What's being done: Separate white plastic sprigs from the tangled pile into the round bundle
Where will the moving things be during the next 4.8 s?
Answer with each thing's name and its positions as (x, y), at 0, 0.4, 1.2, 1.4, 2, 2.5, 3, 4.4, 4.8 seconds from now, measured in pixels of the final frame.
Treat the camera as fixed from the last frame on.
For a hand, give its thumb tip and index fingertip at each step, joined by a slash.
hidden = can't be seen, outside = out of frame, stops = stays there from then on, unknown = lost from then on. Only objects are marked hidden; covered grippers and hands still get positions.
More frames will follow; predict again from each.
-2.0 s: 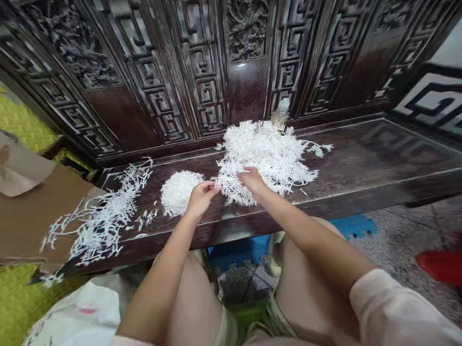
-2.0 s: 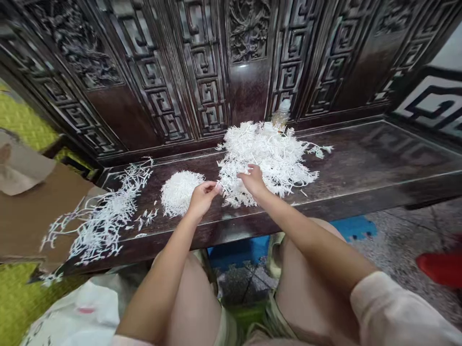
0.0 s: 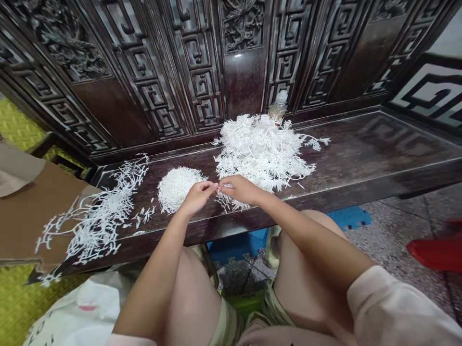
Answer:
white plastic branch with sprigs: (231, 199) (233, 198) (238, 192) (232, 199) (235, 201) (235, 202) (239, 200) stops
left hand: (219, 184)/(219, 192) (219, 187)/(220, 194) (209, 183)/(211, 184) (211, 185)/(213, 184) (225, 185)/(224, 194) (224, 189)/(222, 196) (226, 189)/(227, 194) (222, 186)/(223, 187) (227, 186)/(228, 183)
right hand: (220, 188)/(219, 193) (224, 188)/(224, 191) (229, 175)/(228, 180) (222, 187)/(220, 191) (226, 189)/(226, 192) (227, 191)/(228, 193) (230, 190)/(230, 193) (228, 185)/(225, 189) (227, 185)/(224, 189)

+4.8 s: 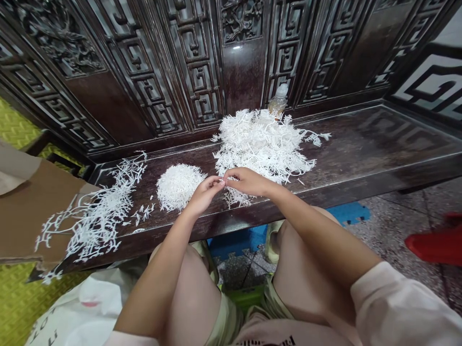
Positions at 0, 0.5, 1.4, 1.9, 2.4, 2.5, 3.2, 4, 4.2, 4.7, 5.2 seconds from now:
white plastic branch with sprigs: (236, 195) (235, 195) (236, 197) (249, 180) (235, 193) (234, 193) (231, 197) (252, 188) (241, 192) (237, 196) (238, 198)
left hand: (225, 182)/(227, 180) (224, 180)/(227, 178) (221, 184)/(219, 190) (189, 175)/(190, 179) (170, 176)/(173, 171) (176, 174)/(179, 169) (221, 184)/(218, 193) (184, 174)/(182, 181) (196, 179)/(197, 180) (227, 181)/(222, 193) (228, 186)/(225, 195)
right hand: (226, 182)/(223, 185) (225, 179)/(224, 184) (226, 179)/(225, 185) (243, 159)/(240, 162) (228, 177)/(228, 181) (227, 177)/(227, 181) (222, 183)/(221, 186) (239, 172)/(242, 177) (228, 179)/(232, 184) (224, 182)/(226, 187) (228, 184)/(232, 188)

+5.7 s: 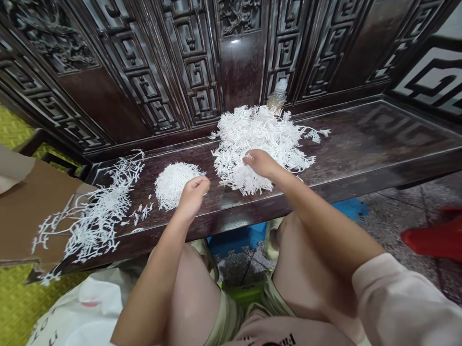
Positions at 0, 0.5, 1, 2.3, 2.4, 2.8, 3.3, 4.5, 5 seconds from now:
white plastic branch with sprigs: (250, 178) (234, 194) (238, 192) (253, 177) (252, 178) (246, 183) (245, 182) (230, 183) (229, 189)
left hand: (208, 185)/(208, 190) (212, 178)/(216, 185) (228, 185)/(228, 193) (215, 190)/(211, 198) (207, 185)/(208, 191) (197, 174)/(197, 180) (182, 173)/(183, 173) (220, 177)/(221, 180) (212, 174)/(211, 171)
right hand: (241, 161)/(243, 165) (222, 178)/(227, 185) (226, 179)/(228, 185) (249, 154)/(249, 156) (246, 157)/(248, 160) (236, 167)/(239, 169) (235, 167)/(238, 170) (225, 166)/(226, 169) (219, 177)/(219, 171)

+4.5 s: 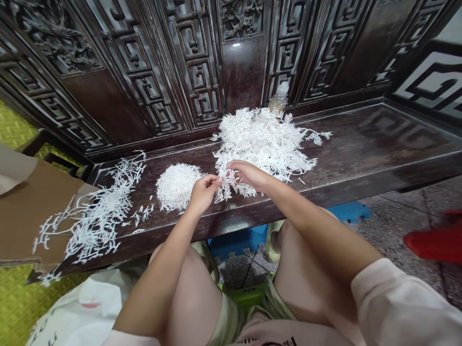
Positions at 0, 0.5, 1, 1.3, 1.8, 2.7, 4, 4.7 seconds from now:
white plastic branch with sprigs: (232, 185) (231, 190) (231, 188) (228, 190) (232, 193) (234, 192) (240, 193) (239, 191)
left hand: (222, 178)/(223, 182) (214, 175)/(213, 172) (220, 180)/(219, 176) (215, 181)/(217, 178) (218, 181)/(215, 175) (222, 183)/(220, 191) (225, 182)/(232, 187) (223, 182)/(222, 190)
right hand: (227, 168)/(228, 170) (222, 178)/(221, 172) (223, 179)/(219, 178) (218, 182)/(219, 181) (219, 181)/(219, 183) (222, 182)/(221, 188) (228, 181)/(232, 187) (228, 182)/(228, 186)

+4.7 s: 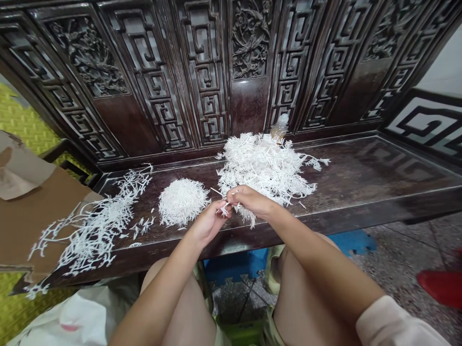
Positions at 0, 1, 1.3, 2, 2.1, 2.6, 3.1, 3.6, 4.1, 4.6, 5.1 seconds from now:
white plastic branch with sprigs: (241, 211) (236, 218) (239, 219) (236, 224) (235, 221) (230, 221) (230, 222) (237, 221) (238, 221) (224, 226) (233, 217)
left hand: (226, 201)/(225, 209) (219, 198)/(224, 207) (229, 207)/(231, 204) (228, 206)/(228, 211) (227, 206)/(224, 213) (194, 192)/(189, 207) (182, 193)/(183, 194) (226, 204)/(227, 206) (225, 199)/(221, 212) (200, 193)/(196, 210) (181, 195)/(180, 192)
right hand: (231, 201)/(231, 205) (226, 202)/(225, 210) (228, 203)/(233, 209) (230, 204)/(235, 213) (232, 207)/(235, 215) (239, 204)/(255, 211) (221, 205)/(220, 212) (226, 200)/(225, 206) (226, 197)/(227, 205) (228, 194)/(236, 208) (231, 191)/(231, 194)

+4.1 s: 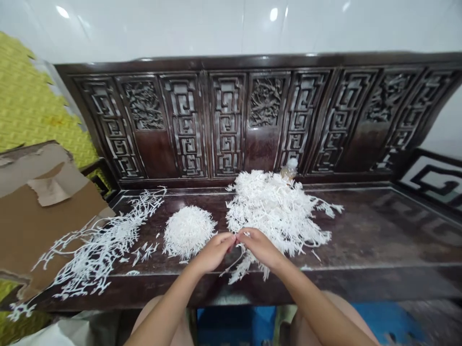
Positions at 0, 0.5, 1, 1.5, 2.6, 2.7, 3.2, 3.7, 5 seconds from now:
white plastic branch with sprigs: (247, 262) (234, 265) (243, 257) (248, 248) (237, 242) (235, 242) (241, 246) (234, 257) (255, 256)
left hand: (235, 235)/(231, 249) (214, 226)/(208, 243) (191, 223)/(190, 220) (244, 241)/(243, 234) (225, 232)/(229, 230) (223, 230)/(226, 225) (238, 240)/(241, 230) (232, 230)/(230, 223) (222, 227)/(216, 238)
right hand: (237, 233)/(237, 242) (241, 231)/(247, 248) (242, 228)/(242, 231) (241, 225)/(235, 223) (241, 223)/(237, 225) (242, 225)/(241, 218) (238, 226)/(235, 232) (239, 227)/(236, 236) (256, 219)/(263, 229)

